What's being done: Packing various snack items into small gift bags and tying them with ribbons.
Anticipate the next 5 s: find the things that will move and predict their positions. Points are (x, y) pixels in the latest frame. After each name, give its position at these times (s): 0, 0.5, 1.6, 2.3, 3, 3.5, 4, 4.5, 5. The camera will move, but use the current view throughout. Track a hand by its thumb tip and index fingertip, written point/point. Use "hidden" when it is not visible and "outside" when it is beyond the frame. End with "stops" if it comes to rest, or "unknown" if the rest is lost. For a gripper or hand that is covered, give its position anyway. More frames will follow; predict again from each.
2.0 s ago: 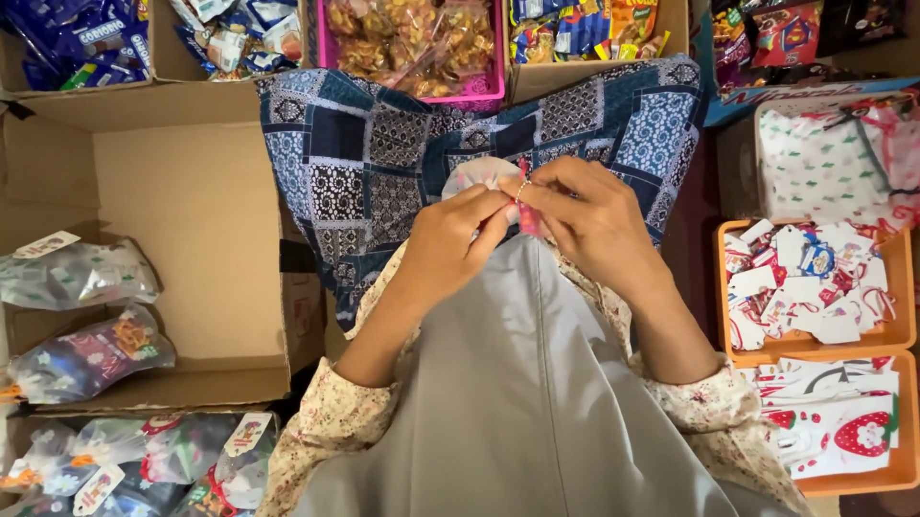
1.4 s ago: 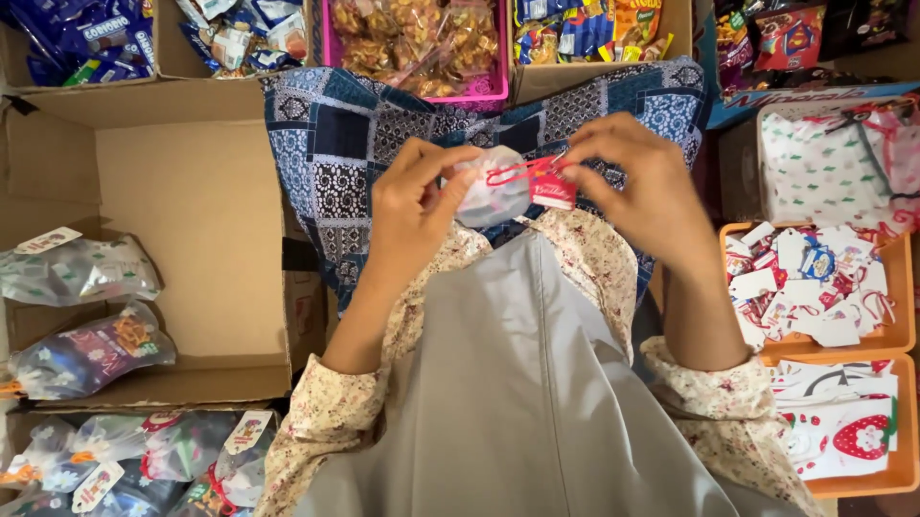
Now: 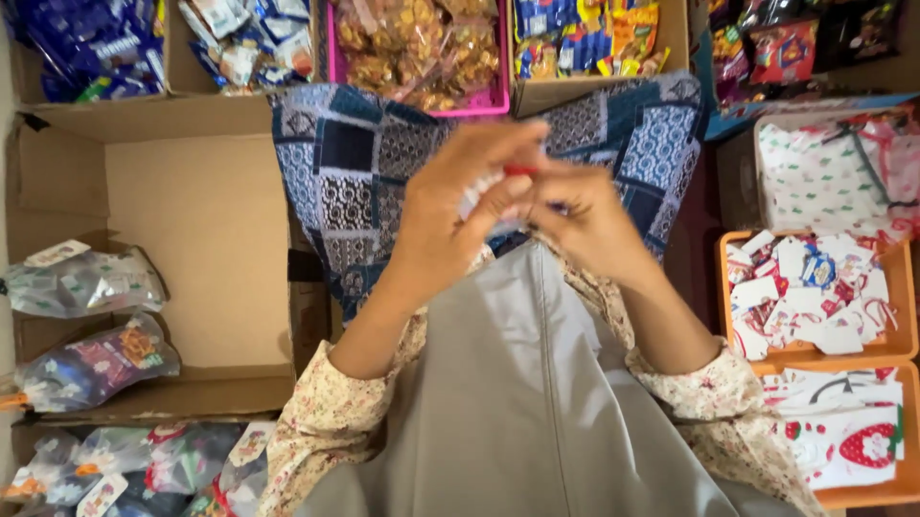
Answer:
translucent gift bag with red ribbon: (496, 201) (505, 188) (499, 195) (490, 196) (489, 187) (490, 181) (473, 213) (460, 234) (165, 325)
red gift tag: hidden hidden (544, 207) (540, 188) (537, 173) (537, 178) (521, 217) (337, 249) (188, 276)
left hand: (524, 176)/(538, 130) (500, 196)/(519, 181) (477, 191)/(495, 145) (512, 191)/(513, 201) (362, 160)/(370, 162) (412, 167)/(420, 163) (477, 163)/(475, 116) (440, 219)/(440, 198) (97, 358)/(112, 350)
right hand: (509, 214)/(501, 214) (552, 174)/(545, 159) (584, 156)/(567, 186) (529, 153)/(526, 215) (578, 161)/(579, 167) (579, 152)/(584, 157) (496, 197)/(495, 198) (463, 146)/(458, 143) (426, 101)/(414, 83)

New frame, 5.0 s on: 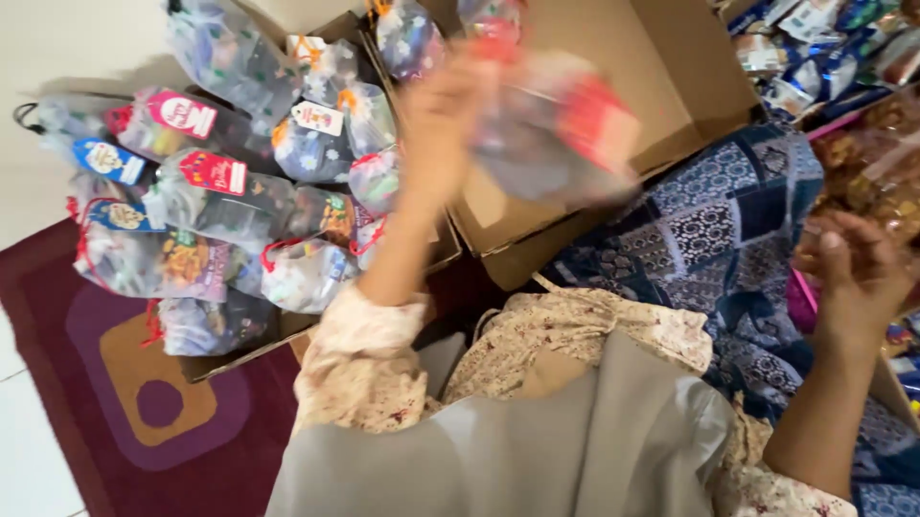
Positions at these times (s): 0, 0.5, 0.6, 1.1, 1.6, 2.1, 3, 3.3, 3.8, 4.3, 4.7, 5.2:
translucent gift bag with red ribbon: (546, 132) (278, 131) (285, 123) (287, 127) hidden hidden hidden hidden hidden hidden hidden hidden
left hand: (486, 88)/(493, 95) (208, 83)/(224, 94) (211, 87)/(224, 93) (312, 53)/(288, 33) (741, 142)/(765, 116) (763, 174)/(793, 158) (749, 171)/(774, 162) (756, 181)/(789, 170) outside (820, 305)/(862, 312) (830, 350)/(910, 358) (848, 356)/(908, 366)
right hand: (831, 239)/(843, 219) (788, 223)/(791, 203) (787, 224)/(790, 208) (801, 252)/(802, 237) (885, 336)/(888, 325) outside outside outside outside (859, 373)/(852, 376) (894, 366)/(889, 338) (879, 328)/(868, 310)

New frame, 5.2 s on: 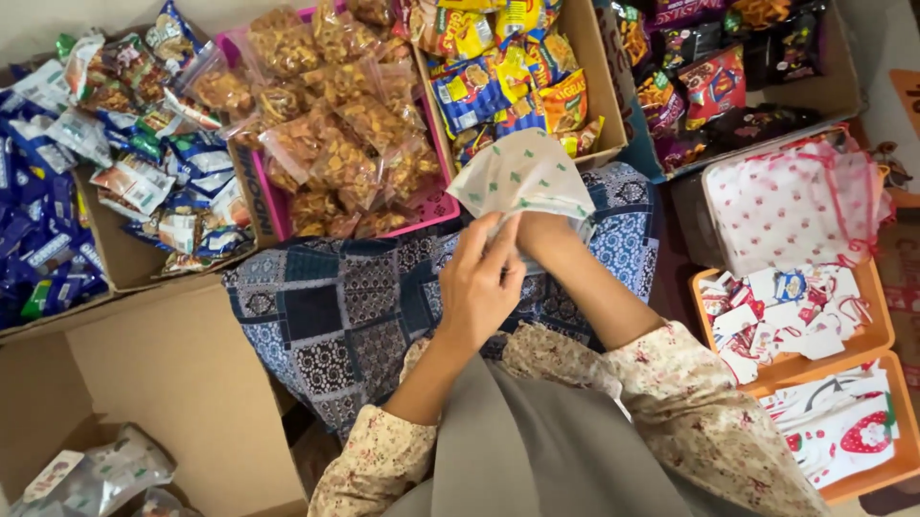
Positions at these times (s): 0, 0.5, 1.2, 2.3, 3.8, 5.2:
gift bag with green cactus print: (523, 180) (522, 165) outside (633, 26) (425, 161) (519, 197)
purple Twistko snack packet: hidden hidden outside (784, 50) (446, 185) hidden
left hand: (508, 249)/(520, 215) (506, 221)/(534, 189) (612, 54)/outside (587, 74)/(648, 5) (464, 261)/(489, 216) (475, 223)/(494, 212)
right hand: (490, 202)/(474, 197) (498, 182)/(490, 182) outside (770, 80)/(817, 50) (483, 206)/(526, 162) (504, 222)/(519, 213)

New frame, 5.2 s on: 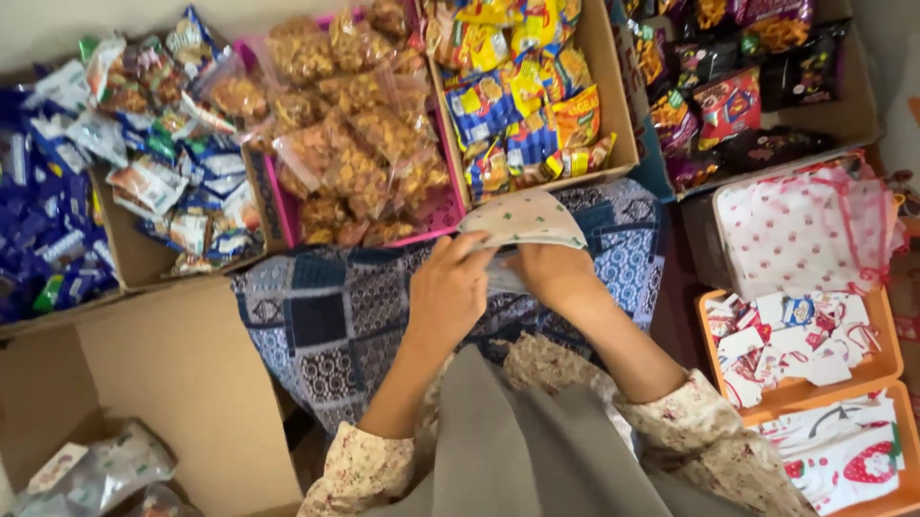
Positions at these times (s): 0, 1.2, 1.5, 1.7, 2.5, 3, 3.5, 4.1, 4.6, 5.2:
gift bag with green cactus print: (522, 230) (494, 140) (480, 189) (473, 234) (445, 382) (426, 392) (423, 389) (411, 377) (410, 411) (341, 374)
purple Twistko snack packet: hidden (493, 127) (500, 174) hidden hidden hidden hidden hidden hidden hidden
yellow snack packet: hidden (585, 27) (543, 204) (523, 241) (477, 391) (427, 384) hidden hidden (416, 405) (338, 378)
left hand: (475, 261)/(495, 250) (473, 166)/(475, 107) (494, 217)/(496, 161) (489, 262)/(490, 213) (452, 411)/(453, 364) (452, 436)/(460, 397) (433, 436)/(441, 393) (398, 435)/(412, 399) (394, 433)/(401, 396) (303, 403)/(295, 362)
right hand: (505, 255)/(521, 245) (580, 72)/outside (549, 235)/(560, 188) (531, 269)/(542, 221) (485, 413)/(488, 369) (444, 394)/(444, 381) (450, 402)/(440, 380) (418, 392)/(419, 371) (416, 461)/(408, 450) (372, 341)/(325, 325)

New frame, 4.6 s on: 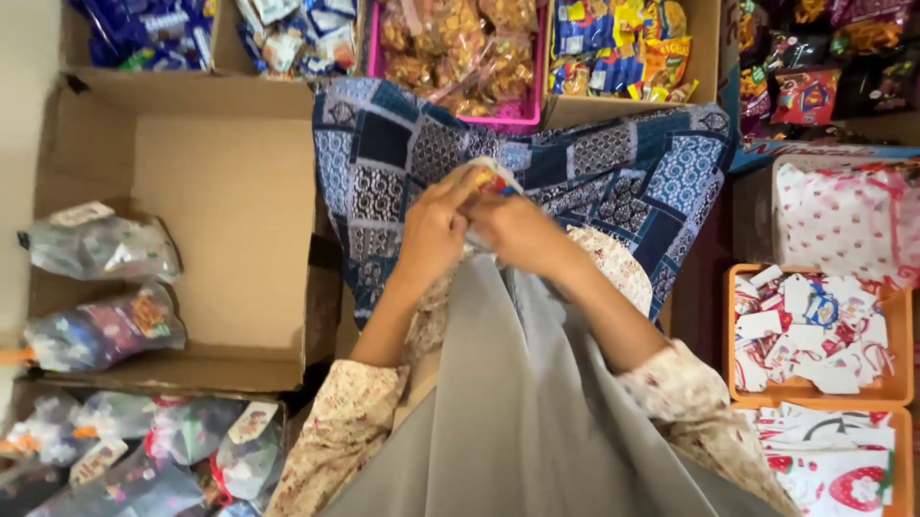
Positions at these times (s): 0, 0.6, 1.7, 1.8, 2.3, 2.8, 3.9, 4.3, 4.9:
gift bag with green cactus print: (486, 187) (449, 108) outside outside (450, 111) (478, 213) (490, 196) (478, 199) (459, 209)
yellow snack packet: (493, 182) (446, 112) outside outside (450, 111) hidden (477, 197) hidden hidden
white, green and orange snack packet: hidden hidden (286, 4) outside (367, 68) (464, 186) (518, 176) (478, 193) (454, 200)
left hand: (458, 214)/(484, 167) (406, 125)/(427, 61) (285, 2)/outside outside (352, 77)/(353, 33) (453, 191)/(460, 165) (444, 198)/(468, 185) (453, 210)/(468, 159) (434, 197)/(453, 162)
right hand: (478, 231)/(471, 224) (485, 91)/(449, 61) outside outside (471, 102)/(463, 64) (493, 216)/(480, 176) (532, 191)/(545, 149) (493, 193)/(486, 190) (465, 207)/(456, 189)

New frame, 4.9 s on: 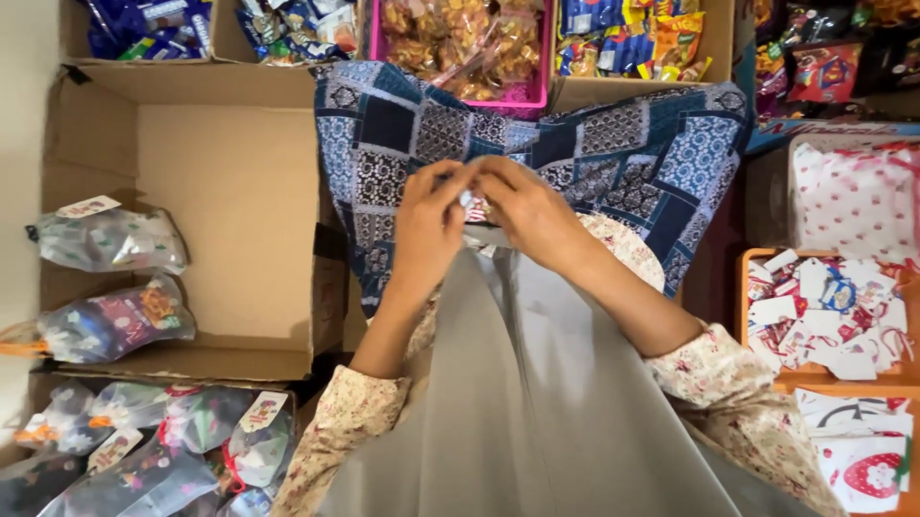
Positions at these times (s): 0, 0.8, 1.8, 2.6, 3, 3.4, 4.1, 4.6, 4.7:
gift bag with green cactus print: (482, 215) (496, 200) outside outside (381, 100) (513, 218) (533, 239) (533, 246) (535, 249)
white, green and orange snack packet: (476, 207) (486, 192) outside outside (390, 88) hidden hidden hidden hidden
blue cookie packet: hidden hidden (136, 13) (120, 52) (338, 99) (498, 190) (542, 237) (533, 230) (531, 240)
left hand: (455, 204)/(476, 169) (469, 204)/(489, 155) (154, 25)/(144, 4) (117, 42)/(101, 40) (341, 105)/(314, 88) (493, 198)/(476, 181) (534, 237)/(519, 223) (520, 242)/(500, 231) (506, 250)/(500, 233)
right hand: (486, 214)/(478, 195) (512, 196)/(492, 191) outside outside (413, 87)/(385, 67) (531, 204)/(516, 179) (568, 255)/(561, 243) (575, 252)/(571, 242) (568, 258)/(564, 245)

